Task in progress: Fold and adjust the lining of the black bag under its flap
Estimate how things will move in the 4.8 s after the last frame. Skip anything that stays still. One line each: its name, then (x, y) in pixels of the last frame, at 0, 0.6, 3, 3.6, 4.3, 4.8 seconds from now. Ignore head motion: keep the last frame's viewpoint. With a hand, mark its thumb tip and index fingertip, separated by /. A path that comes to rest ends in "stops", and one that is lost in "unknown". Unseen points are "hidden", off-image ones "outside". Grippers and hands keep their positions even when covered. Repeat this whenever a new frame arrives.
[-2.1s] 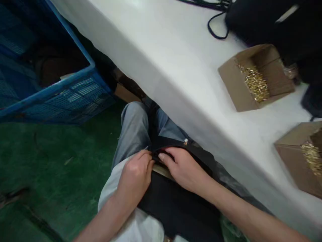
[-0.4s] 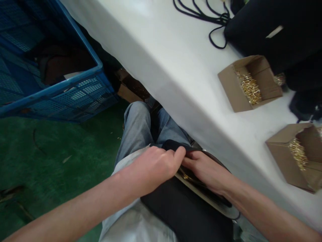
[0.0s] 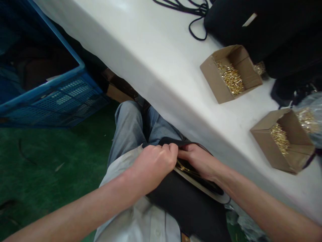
black flap bag with gold clasp: (187, 188) (186, 192) (190, 187) (189, 186) (186, 181) (187, 182)
left hand: (160, 156)/(168, 156) (156, 160)/(172, 151) (157, 184)/(162, 175) (156, 183)/(159, 175) (157, 181)/(159, 175) (153, 167)/(159, 170)

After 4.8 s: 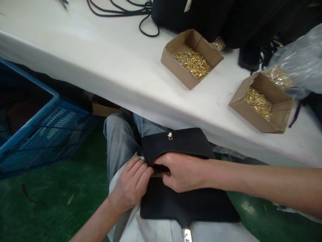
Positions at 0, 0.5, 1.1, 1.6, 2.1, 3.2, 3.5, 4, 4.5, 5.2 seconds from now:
black flap bag with gold clasp: (184, 176) (184, 183) (182, 185) (178, 183) (184, 183) (182, 184) (180, 184) (182, 184) (174, 184) (173, 184)
left hand: (147, 172)/(154, 173) (147, 166)/(152, 170) (138, 161)/(142, 160) (150, 165)/(147, 152) (145, 160)/(150, 153) (154, 155)/(155, 139) (155, 156)/(158, 141) (153, 159)/(159, 145) (145, 161)/(150, 145) (142, 166)/(152, 148)
right hand: (160, 176)/(153, 176) (153, 172)/(159, 172) (153, 167)/(153, 167) (151, 159)/(155, 159) (159, 156)/(162, 157) (160, 151)/(161, 155) (163, 153)/(159, 155) (164, 160)/(160, 162) (158, 156)/(150, 157) (151, 158)/(149, 161)

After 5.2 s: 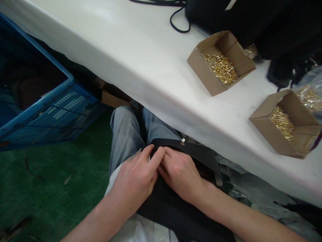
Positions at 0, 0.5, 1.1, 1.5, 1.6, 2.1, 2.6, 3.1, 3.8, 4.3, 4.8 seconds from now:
black flap bag with gold clasp: (180, 190) (179, 190) (182, 189) (181, 185) (182, 185) (178, 183) (184, 197) (188, 195) (182, 191) (176, 198) (182, 186)
left hand: (149, 165)/(162, 149) (142, 165)/(154, 158) (145, 166)/(151, 165) (148, 167)/(151, 163) (148, 167)/(151, 163) (143, 167)/(149, 164) (147, 172)/(157, 168) (152, 168)/(161, 166) (151, 177)/(150, 178) (172, 183)/(165, 171) (163, 166)/(167, 178)
right hand: (160, 158)/(157, 161) (156, 165)/(153, 166) (157, 158)/(149, 164) (154, 160)/(146, 165) (153, 162)/(144, 166) (148, 160)/(144, 165) (155, 165)/(149, 167) (154, 167)/(155, 165) (151, 164)/(152, 162) (153, 156)/(155, 154) (159, 160)/(159, 159)

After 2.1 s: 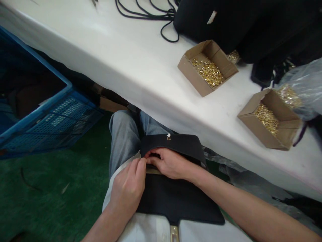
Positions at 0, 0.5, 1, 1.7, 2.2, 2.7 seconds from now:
black flap bag with gold clasp: (176, 180) (181, 192) (185, 190) (179, 187) (173, 193) (179, 182)
left hand: (142, 166)/(147, 163) (146, 171)/(155, 166) (150, 168)/(159, 165) (150, 176)/(149, 177) (168, 178)/(162, 168) (160, 163)/(165, 176)
right hand: (147, 160)/(143, 164) (153, 164)/(147, 166) (152, 165)/(153, 164) (149, 162)/(150, 161) (150, 154)/(152, 153) (156, 158)/(157, 158)

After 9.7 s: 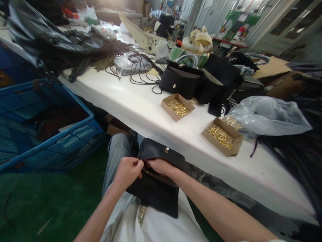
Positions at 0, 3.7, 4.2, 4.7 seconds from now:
black flap bag with gold clasp: (157, 176) (154, 194) stops
left hand: (141, 163)/(141, 175) (130, 181)/(133, 188) (129, 182)/(133, 189) (122, 187)/(126, 187)

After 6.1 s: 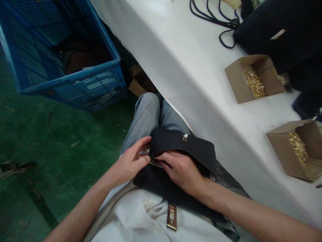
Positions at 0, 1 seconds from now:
left hand: (151, 156)/(152, 139) (151, 159)/(156, 159)

